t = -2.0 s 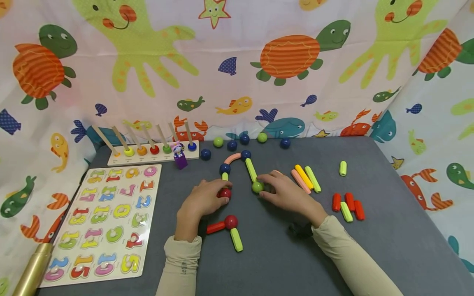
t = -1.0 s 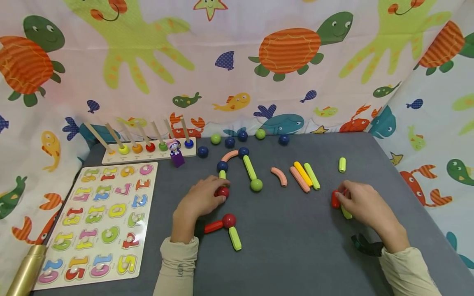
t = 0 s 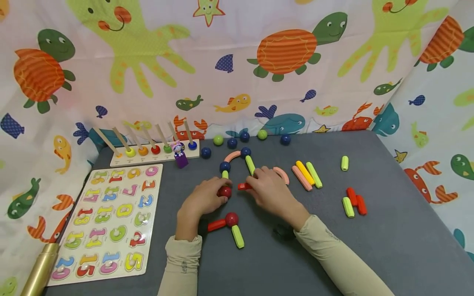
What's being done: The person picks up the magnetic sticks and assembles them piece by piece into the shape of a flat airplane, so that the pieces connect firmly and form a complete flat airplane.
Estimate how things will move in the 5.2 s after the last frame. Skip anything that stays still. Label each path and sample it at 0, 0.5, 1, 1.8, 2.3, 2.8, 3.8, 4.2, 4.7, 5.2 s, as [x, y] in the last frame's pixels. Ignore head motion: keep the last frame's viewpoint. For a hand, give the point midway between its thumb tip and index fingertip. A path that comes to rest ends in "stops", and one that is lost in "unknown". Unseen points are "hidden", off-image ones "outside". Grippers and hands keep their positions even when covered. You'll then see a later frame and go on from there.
blue magnetic ball: [206, 153] [206, 153] [206, 153] [206, 153] [206, 153] [206, 153] [235, 175] [244, 243] [232, 252] [233, 253]
left hand: [232, 191] [232, 192] [232, 193] [244, 213] [245, 233] [240, 235] [237, 233] stops
right hand: [249, 187] [250, 186] [249, 188] [305, 187] [300, 187] [228, 158] [232, 177] [246, 240] [240, 251] [264, 187]

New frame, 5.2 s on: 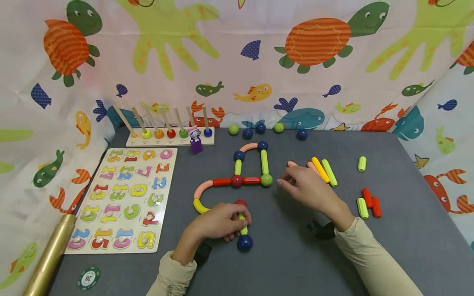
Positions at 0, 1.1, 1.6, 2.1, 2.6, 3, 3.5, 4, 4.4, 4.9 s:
curved pink magnetic stick: [293, 164] [281, 208] [262, 241] [264, 245] [273, 248] [274, 256] [271, 258] [270, 260] [269, 261] [270, 256]
blue magnetic ball: [302, 135] [302, 135] [302, 135] [302, 135] [302, 135] [302, 135] [302, 135] [301, 139] [299, 147] [290, 211]
left hand: [250, 223] [251, 228] [250, 228] [252, 227] [276, 254] [275, 256] [271, 260] stops
right hand: [280, 182] [280, 214] [262, 236] [266, 242] [290, 220] [316, 178] [302, 161] [299, 140] [298, 148] [287, 209]

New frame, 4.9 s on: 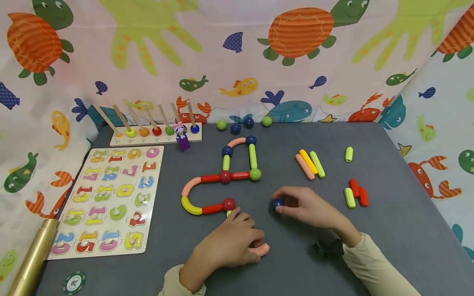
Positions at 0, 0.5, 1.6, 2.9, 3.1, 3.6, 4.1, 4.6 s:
curved pink magnetic stick: [260, 250] [260, 249] [258, 258] [256, 259] [256, 258] [258, 259] [246, 262] [246, 262]
blue magnetic ball: [278, 205] [271, 236] [268, 254] stops
long pink magnetic stick: [304, 167] [304, 167] [295, 187] [272, 225] [270, 224] [268, 225] stops
left hand: [259, 254] [260, 254] [257, 261] [257, 262] [260, 258] [260, 261] [257, 242] [234, 208]
right hand: [275, 203] [273, 229] [290, 189] [266, 233] [266, 232] [264, 233] [269, 205] [274, 147]

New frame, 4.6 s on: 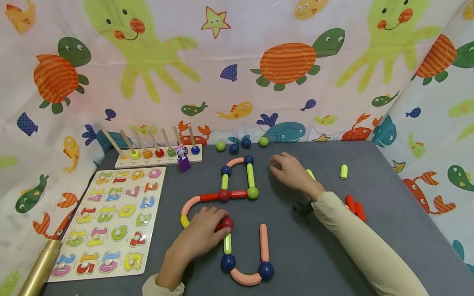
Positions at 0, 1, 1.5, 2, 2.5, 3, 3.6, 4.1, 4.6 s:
green magnetic ball: [264, 141] [269, 169] [272, 185] [263, 217] [260, 219] [257, 218] [261, 216] [262, 220] [262, 220]
short green magnetic stick: [347, 213] [347, 213] [347, 213] [347, 213] [347, 213] [347, 213] [347, 213] [312, 207] [276, 202]
right hand: [271, 164] [268, 144] [267, 187] [256, 219] [261, 220] [255, 218] [261, 213] [344, 213] [276, 205]

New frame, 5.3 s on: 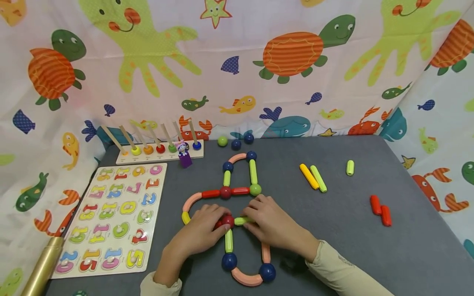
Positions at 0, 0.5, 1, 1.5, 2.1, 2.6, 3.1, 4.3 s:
long yellow magnetic stick: [309, 176] [309, 176] [309, 176] [309, 176] [316, 168] [282, 185] [273, 190] [273, 190]
long green magnetic stick: [318, 178] [318, 178] [318, 178] [318, 178] [318, 178] [318, 178] hidden [282, 215]
left hand: [233, 221] [234, 222] [234, 222] [254, 222] stops
right hand: [245, 221] [252, 223] [253, 223] [282, 188] [316, 177] [284, 185] [297, 173] [288, 198]

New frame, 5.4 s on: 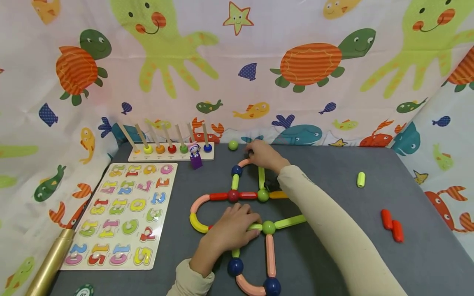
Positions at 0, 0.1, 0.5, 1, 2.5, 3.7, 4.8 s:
blue magnetic ball: [249, 150] [260, 149] [303, 176] [306, 197] [305, 213] stops
green magnetic ball: [233, 146] [233, 146] [233, 146] [233, 146] [233, 146] [265, 152] [340, 189]
left hand: [262, 229] [263, 229] [276, 229] [292, 226] [285, 225] stops
right hand: [249, 153] [258, 150] [300, 170] [305, 193] [285, 166] [261, 154] [364, 195]

